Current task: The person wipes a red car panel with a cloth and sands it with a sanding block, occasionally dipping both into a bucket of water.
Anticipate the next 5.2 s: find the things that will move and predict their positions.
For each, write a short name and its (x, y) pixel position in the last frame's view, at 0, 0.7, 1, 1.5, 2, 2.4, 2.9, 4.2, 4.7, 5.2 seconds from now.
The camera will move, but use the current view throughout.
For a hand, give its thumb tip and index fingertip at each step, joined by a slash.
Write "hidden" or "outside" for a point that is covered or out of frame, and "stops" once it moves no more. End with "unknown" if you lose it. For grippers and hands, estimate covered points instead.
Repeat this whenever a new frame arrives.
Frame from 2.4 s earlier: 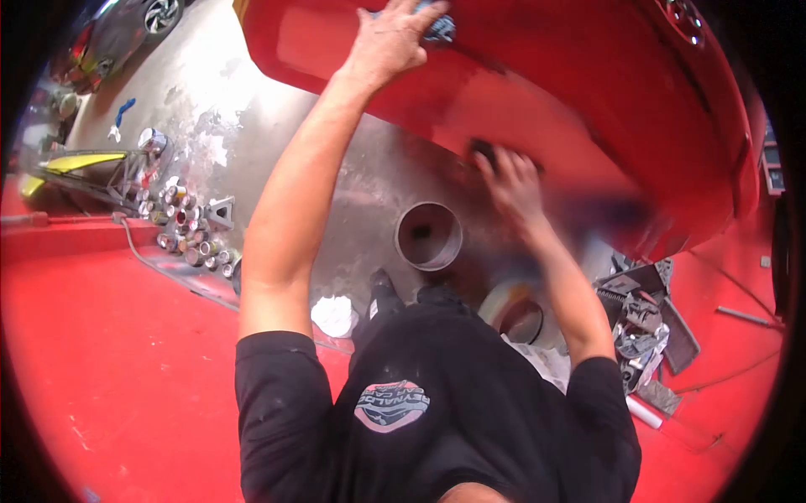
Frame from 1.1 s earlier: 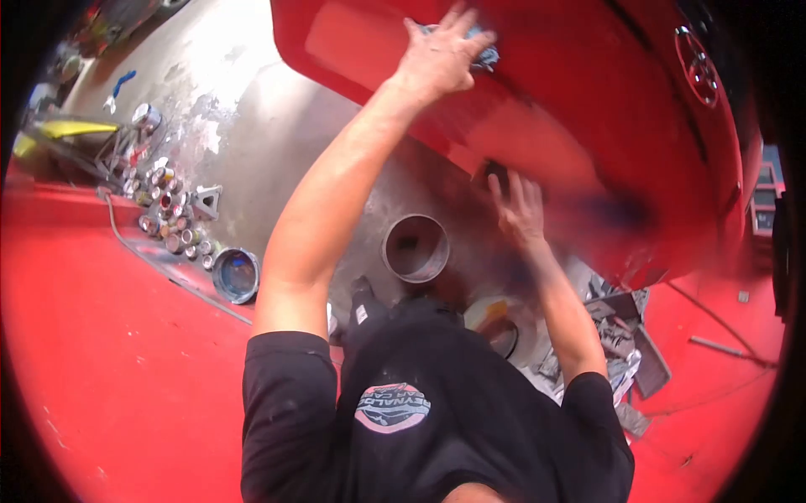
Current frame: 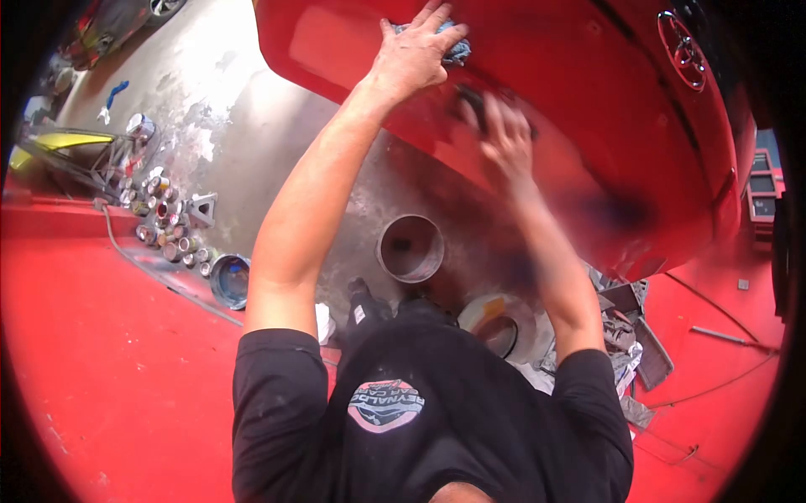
blue-gray cloth: (448, 47) (448, 47) (447, 45) (451, 47) (458, 53) (464, 56) (469, 55) (475, 57) (493, 68) (518, 90)
dark sanding block wrapped in sandpaper: (491, 111) (492, 96) (521, 157) (494, 142) (505, 144) (550, 169) (552, 158) (592, 190) (608, 212) (627, 228)
left hand: (435, 66)/(459, 31) (432, 63)/(456, 32) (435, 60)/(465, 30) (433, 59)/(460, 31) (435, 56)/(481, 30) (443, 60)/(487, 33) (457, 59)/(493, 33) (464, 64)/(496, 30) (487, 79)/(505, 36) (512, 107)/(528, 59)
right hand: (481, 133)/(471, 104) (486, 120)/(471, 92) (513, 164)/(507, 141) (478, 163)/(472, 135) (490, 168)/(482, 142) (535, 183)/(533, 159) (543, 180)/(543, 156) (582, 204)/(588, 187) (599, 222)/(605, 209) (620, 242)/(627, 230)

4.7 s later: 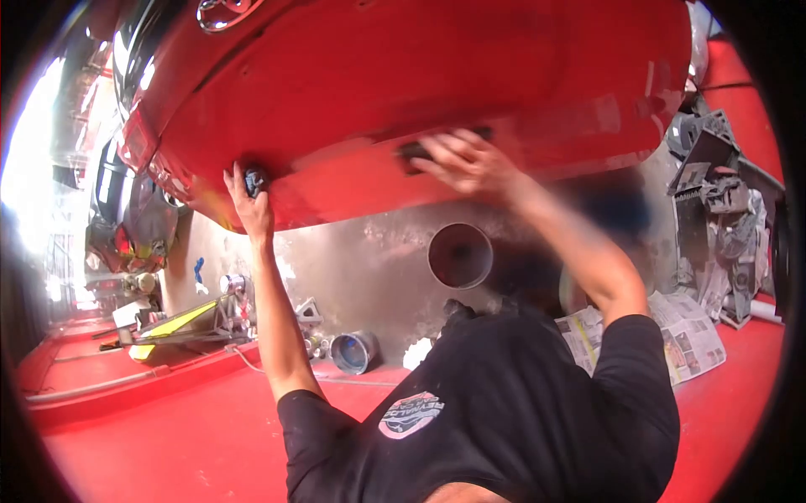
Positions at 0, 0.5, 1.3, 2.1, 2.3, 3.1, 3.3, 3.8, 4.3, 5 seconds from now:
blue-gray cloth: (254, 181) (264, 184) (573, 138) (281, 223) (347, 206) (647, 151) (657, 143) (575, 181) (492, 206) (412, 226)
dark sanding block wrapped in sandpaper: (441, 148) (461, 147) hidden hidden (559, 245) (648, 226) (655, 221) (629, 227) (624, 253) (653, 233)
left hand: (260, 190)/(237, 161) (277, 191)/(239, 173) (580, 171)/(600, 148) (293, 223)/(268, 215) (355, 214)/(334, 196) (639, 161)/(650, 141) (661, 164)/(671, 143) (559, 194)/(569, 170) (491, 204)/(466, 189) (416, 234)/(391, 216)
right hand: (447, 165)/(424, 155) (479, 167)/(452, 154) (552, 240)/(546, 221) (524, 267)/(522, 247) (554, 258)/(557, 237) (646, 234)/(651, 220) (655, 227)/(656, 215) (630, 237)/(631, 228) (624, 262)/(625, 254) (637, 235)/(639, 227)

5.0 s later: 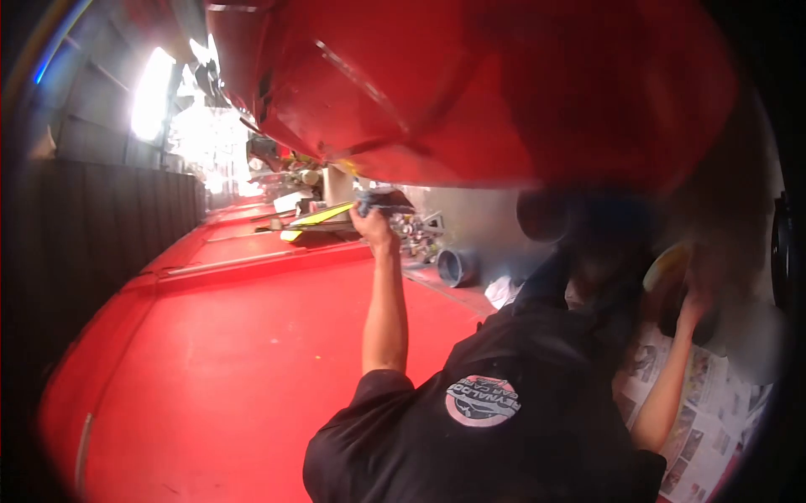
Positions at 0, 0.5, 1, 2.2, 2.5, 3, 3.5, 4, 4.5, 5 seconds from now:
blue-gray cloth: (369, 204) (426, 169) (392, 172) (285, 168) (316, 153) stops
dark sanding block wrapped in sandpaper: (701, 285) (717, 285) (578, 243) (354, 227) (371, 221) (347, 219) (350, 231) (360, 226) (359, 224) (358, 219)
left hand: (378, 207)/(362, 195) (458, 192)/(439, 161) (407, 184)/(391, 174) (292, 167)/(272, 165) (329, 158)/(305, 145) (330, 216)/(326, 202) (339, 239)/(344, 221) (354, 234)/(360, 219) (366, 226)/(368, 216) (362, 226)/(362, 217)
right hand: (693, 274)/(702, 265) (727, 264)/(742, 247) (571, 252)/(598, 220) (364, 239)/(346, 222) (379, 234)/(365, 213) (340, 221)/(339, 201) (344, 220)/(346, 223) (355, 225)/(359, 214) (357, 229)/(347, 222) (369, 227)/(356, 219)

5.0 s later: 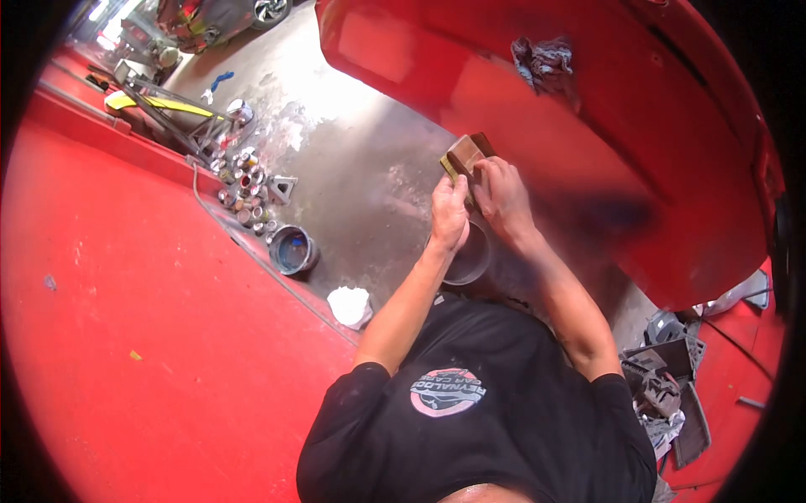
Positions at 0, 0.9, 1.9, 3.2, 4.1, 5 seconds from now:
blue-gray cloth: (543, 63) (543, 63) (543, 63) (451, 249) (461, 256) (581, 79)
dark sanding block wrapped in sandpaper: (467, 162) (474, 164) (453, 174) (456, 280) (453, 264) (475, 118)
left hand: (463, 175)/(470, 164) (476, 178)/(458, 153) (449, 184)/(436, 152) (450, 273)/(444, 274) (455, 260)/(451, 264) (496, 124)/(465, 111)
right hand: (477, 188)/(480, 164) (488, 201)/(483, 171) (481, 187)/(471, 168) (454, 238)/(449, 234) (462, 253)/(460, 251) (602, 91)/(588, 64)

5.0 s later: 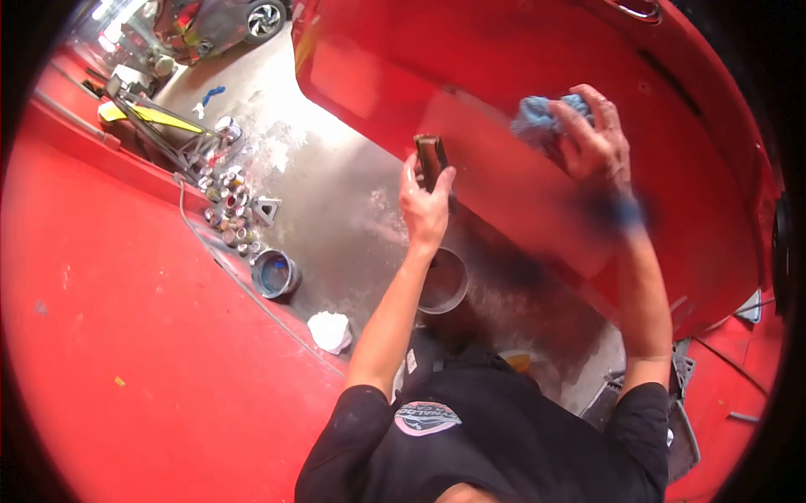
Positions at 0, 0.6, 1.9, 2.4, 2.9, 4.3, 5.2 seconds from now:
blue-gray cloth: (549, 117) (580, 136) (576, 147) (593, 147) stops
dark sanding block wrapped in sandpaper: (432, 163) (486, 153) (441, 116) (484, 150) (494, 196) (429, 124) (424, 146)
left hand: (453, 171)/(423, 155) (490, 140)/(445, 135) (445, 104)/(419, 108) (491, 143)/(454, 138) (507, 189)/(469, 174) (424, 107)/(404, 106) (421, 132)/(404, 128)
right hand: (572, 131)/(555, 102) (604, 141)/(597, 121) (608, 162)/(596, 136) (620, 158)/(608, 131) stops

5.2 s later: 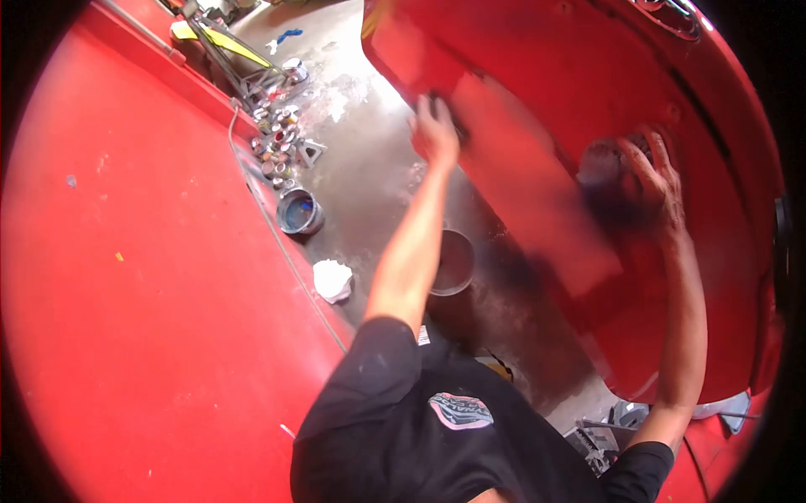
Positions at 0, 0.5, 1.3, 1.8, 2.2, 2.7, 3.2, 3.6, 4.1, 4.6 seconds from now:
dark sanding block wrapped in sandpaper: (443, 118) (482, 168) (499, 156) (518, 167) (524, 167) (517, 146) (496, 110) (490, 110) (496, 109) (492, 161)
left hand: (441, 104)/(429, 98) (481, 159)/(463, 147) (501, 149)/(481, 132) (523, 161)/(502, 143) (533, 164)/(507, 142) (519, 134)/(500, 120) (495, 89)/(475, 80) (487, 87)/(473, 83) (495, 94)/(478, 89) (489, 145)/(470, 130)

